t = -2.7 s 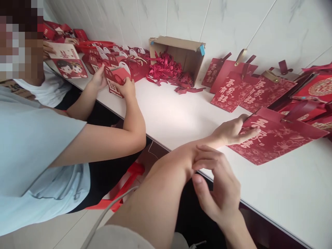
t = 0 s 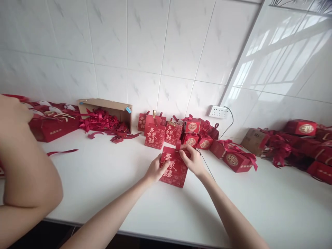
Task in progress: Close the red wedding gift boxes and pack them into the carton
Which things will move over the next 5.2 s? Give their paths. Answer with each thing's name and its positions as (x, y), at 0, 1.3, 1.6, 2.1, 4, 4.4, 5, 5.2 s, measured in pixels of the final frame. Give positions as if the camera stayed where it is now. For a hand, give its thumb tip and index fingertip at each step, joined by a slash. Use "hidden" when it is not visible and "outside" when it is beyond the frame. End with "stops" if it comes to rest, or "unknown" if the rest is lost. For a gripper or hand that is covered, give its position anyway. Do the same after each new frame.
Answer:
red floral gift box with ribbon loop: (174, 167) (178, 169) (178, 169) (178, 170) (192, 168) (176, 157) (224, 118) (207, 126)
left hand: (170, 161)/(168, 157) (178, 156)/(177, 155) (178, 154)/(175, 149) (177, 156)/(181, 154) (188, 174)/(190, 161) (173, 152)/(171, 147) (177, 167)/(174, 156) (178, 171)/(178, 159)
right hand: (181, 149)/(181, 151) (181, 158)/(180, 160) stops

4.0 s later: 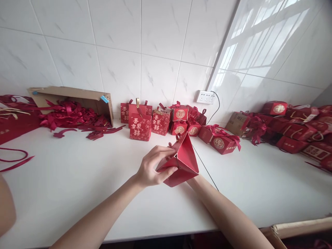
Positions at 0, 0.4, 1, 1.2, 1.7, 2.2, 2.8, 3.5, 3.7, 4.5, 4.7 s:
red floral gift box with ribbon loop: (180, 163) (163, 150) (212, 104) (195, 114) (194, 113) (199, 115) stops
red floral gift box with ribbon loop: (140, 127) (140, 127) (140, 127) (140, 127) (140, 127) (140, 127) (140, 127) (167, 143) (169, 158) (163, 162) (163, 163)
left hand: (176, 167)/(178, 153) (159, 144)/(157, 139) (165, 159)/(162, 148) (167, 163)/(167, 150) (168, 166)/(168, 153) (168, 166)/(169, 153) (168, 166)/(169, 154) (168, 168)/(174, 166) (161, 152)/(165, 148) (162, 146)/(167, 144) (163, 149)/(168, 141)

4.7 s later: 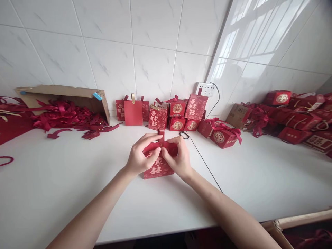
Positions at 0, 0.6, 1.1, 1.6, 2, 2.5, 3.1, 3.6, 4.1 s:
red floral gift box with ribbon loop: (159, 161) (160, 164) (159, 164) (158, 164) (154, 170) (155, 172) (159, 172) (160, 165) (158, 166)
left hand: (158, 146)/(163, 137) (158, 147)/(163, 136) (159, 146)/(163, 137) (159, 147)/(164, 138) (161, 150)/(166, 140) (163, 148)/(167, 139) (163, 152)/(165, 142) (158, 150)/(162, 138) (157, 151)/(164, 139)
right hand: (164, 148)/(168, 144) (167, 145)/(167, 144) (167, 146)/(167, 145) (167, 147)/(168, 145) (166, 149)/(171, 145) (170, 153)/(169, 145) (165, 151)/(170, 148) (167, 147)/(167, 147) (168, 150)/(167, 148)

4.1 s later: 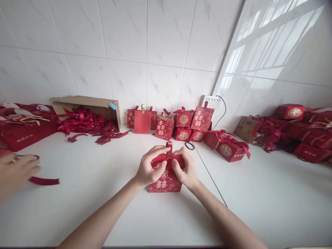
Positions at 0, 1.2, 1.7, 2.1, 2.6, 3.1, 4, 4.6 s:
left hand: (165, 160)/(172, 150) (167, 158)/(172, 148) (167, 158)/(172, 149) (167, 158)/(172, 149) (167, 157)/(172, 148) (167, 157)/(172, 149) (166, 158)/(172, 150) (168, 156)/(166, 141)

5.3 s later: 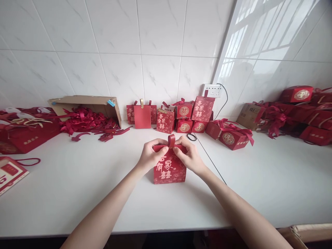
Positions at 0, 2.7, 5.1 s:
red floral gift box with ribbon loop: (170, 165) (178, 145) hidden
left hand: (169, 147)/(169, 146) (170, 152)/(162, 136) (175, 162)/(177, 162)
right hand: (174, 147)/(174, 150) (176, 143)/(174, 140) unknown

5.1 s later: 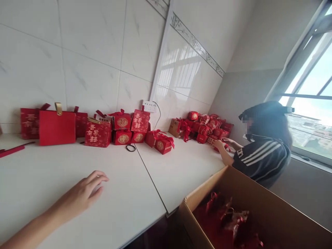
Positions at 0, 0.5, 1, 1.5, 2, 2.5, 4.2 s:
red cube gift box with ribbon bow: (164, 144) (164, 144) (166, 148) (143, 165) (87, 173) (91, 168) (90, 170)
left hand: (104, 186)/(108, 184) (101, 190)/(112, 182) (98, 194)/(110, 184) (106, 187)/(107, 167) (83, 171)/(71, 152) (86, 177)/(82, 154) (90, 169)/(82, 155)

